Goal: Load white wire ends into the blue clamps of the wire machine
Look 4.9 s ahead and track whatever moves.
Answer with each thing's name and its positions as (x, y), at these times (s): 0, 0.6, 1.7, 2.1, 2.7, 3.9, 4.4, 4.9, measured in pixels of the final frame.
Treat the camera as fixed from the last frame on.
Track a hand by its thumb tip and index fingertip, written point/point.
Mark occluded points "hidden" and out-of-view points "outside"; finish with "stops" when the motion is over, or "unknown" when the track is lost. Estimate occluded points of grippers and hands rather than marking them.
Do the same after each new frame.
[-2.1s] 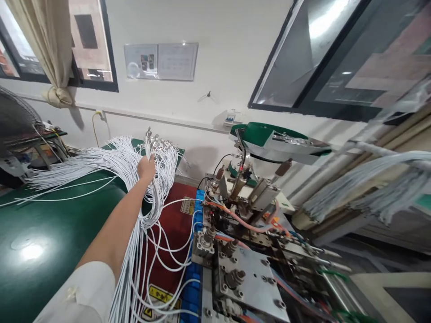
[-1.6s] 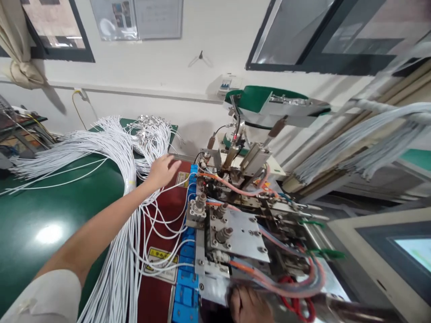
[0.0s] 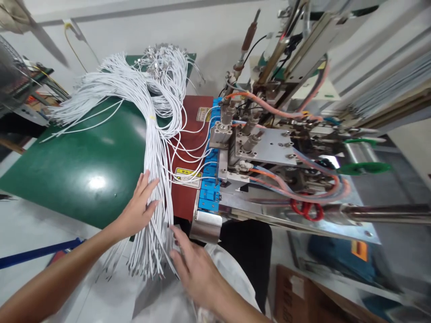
white wire: hidden (180, 218) (224, 219) (235, 212) (229, 205) (220, 201) stops
left hand: (155, 200)/(159, 179) (161, 205)/(174, 190) (218, 220)/(218, 220) (226, 215)/(233, 215) (222, 207)/(227, 210) (214, 204)/(213, 209) (216, 203)/(215, 205) (215, 203)/(221, 195)
right hand: (175, 252)/(170, 228) (189, 249)/(182, 240) (240, 233)/(236, 226) (242, 214)/(236, 216) (235, 208)/(231, 210) (226, 203)/(223, 213) (226, 199)/(224, 205) (228, 202)/(225, 202)

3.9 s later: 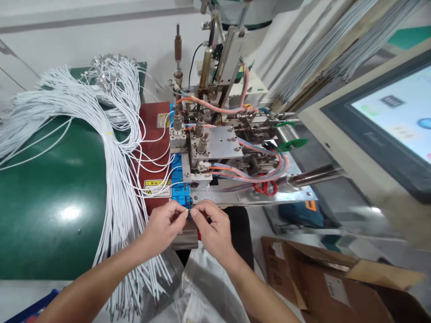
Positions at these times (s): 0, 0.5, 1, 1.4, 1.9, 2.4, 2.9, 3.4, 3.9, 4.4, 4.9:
white wire: (187, 210) (187, 207) (189, 206) (187, 205) (182, 201) (181, 200) (180, 200) (174, 185) stops
white wire: hidden hidden hidden hidden hidden hidden hidden hidden (184, 243) (195, 217) (192, 212)
left hand: (185, 212)/(185, 218) (186, 211)/(188, 213) (186, 211)/(191, 201) (186, 209)/(189, 196) (175, 202)/(179, 205) (173, 200)/(179, 203) (169, 205)/(176, 205) (172, 207)/(177, 201) (178, 238)/(176, 243) (194, 218)/(199, 206) (189, 214)/(194, 215)
right hand: (194, 210)/(194, 220) (194, 205)/(194, 211) (197, 206)/(195, 207) (195, 205)/(195, 211) (196, 201)/(195, 205) (197, 195)/(196, 204) (195, 195)/(198, 208) (215, 189)/(210, 202) (217, 196)/(212, 210) (204, 213)/(199, 215) (206, 207)/(200, 207)

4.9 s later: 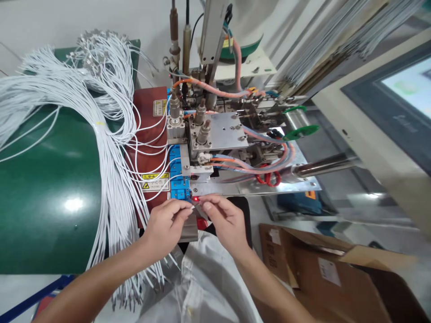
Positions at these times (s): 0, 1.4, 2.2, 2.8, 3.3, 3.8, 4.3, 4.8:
white wire: (191, 207) (187, 205) (188, 204) (180, 195) (180, 195) (179, 195) (171, 179) (171, 179)
white wire: hidden hidden hidden hidden hidden hidden (157, 237) (190, 213)
left hand: (188, 209)/(193, 210) (185, 207)/(187, 212) (186, 208)/(185, 197) (171, 195)/(177, 196) (168, 196)/(176, 197) (170, 197)/(174, 198) (162, 244)/(161, 240) (184, 218)/(186, 215)
right hand: (206, 202)/(200, 202) (193, 201)/(195, 212) (198, 201)/(195, 205) (195, 193)/(193, 199) (193, 187)/(194, 198) (195, 186)/(197, 198) (218, 185)/(211, 197) (210, 211)/(201, 209)

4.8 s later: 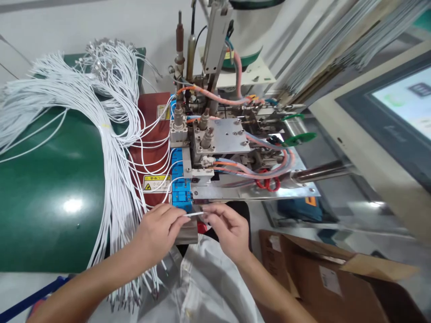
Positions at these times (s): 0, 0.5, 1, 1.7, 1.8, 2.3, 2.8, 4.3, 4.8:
white wire: (191, 214) (194, 207) (191, 206) (190, 205) (189, 205) (190, 210) (188, 203) (182, 197) (174, 181)
left hand: (186, 218)/(188, 217) (191, 208)/(195, 209) (189, 209)/(191, 210) (188, 208)/(189, 211) (187, 208)/(188, 210) (185, 213)/(190, 217) (186, 206)/(187, 199) (174, 199)/(178, 203) (170, 221)/(173, 218)
right hand: (211, 212)/(202, 210) (201, 208)/(199, 208) (197, 205)/(195, 210) (195, 203)/(195, 211) (194, 204)/(193, 210) (196, 207)/(195, 214) (193, 204)/(191, 204) (196, 190)/(197, 203) (217, 185)/(211, 197)

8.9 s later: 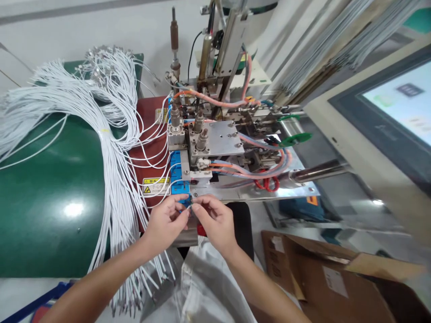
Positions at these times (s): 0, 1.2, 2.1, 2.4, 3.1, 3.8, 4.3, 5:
white wire: (188, 208) (181, 199) (181, 199) (181, 199) (181, 199) (181, 199) (173, 183) (173, 183)
white wire: hidden hidden hidden hidden hidden hidden (172, 253) (198, 213)
left hand: (189, 210)/(189, 201) (173, 199)/(179, 202) (172, 200)/(178, 204) (173, 200)/(179, 203) (173, 201)/(179, 203) (171, 204)/(178, 204) (169, 245)/(165, 248) (195, 213)/(204, 212)
right hand: (195, 205)/(192, 208) (194, 197)/(196, 204) (197, 197)/(196, 202) (199, 196)/(196, 202) (196, 195)/(195, 201) (198, 190)/(199, 202) (218, 189)/(212, 202) (209, 207)/(203, 209)

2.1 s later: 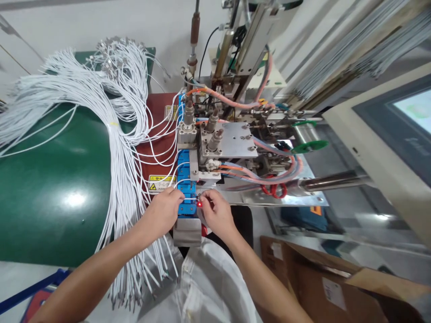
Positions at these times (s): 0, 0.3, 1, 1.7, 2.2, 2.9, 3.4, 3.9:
white wire: (188, 198) (188, 199) (188, 199) (188, 198) (180, 182) stops
white wire: hidden hidden hidden hidden (176, 252) (206, 214) (205, 209) (201, 210)
left hand: (178, 199)/(184, 203) (178, 199)/(184, 202) (178, 200)/(185, 202) (177, 203)/(183, 203) (172, 244)/(168, 246) (202, 214)/(211, 213) (201, 211)/(206, 216) (198, 211)/(199, 213)
right hand: (203, 198)/(202, 202) (205, 197)/(202, 202) (203, 196)/(201, 201) (205, 191)/(205, 203) (227, 192)/(218, 204) (217, 209)/(210, 211) (215, 208)/(209, 210) (208, 208)/(205, 214)

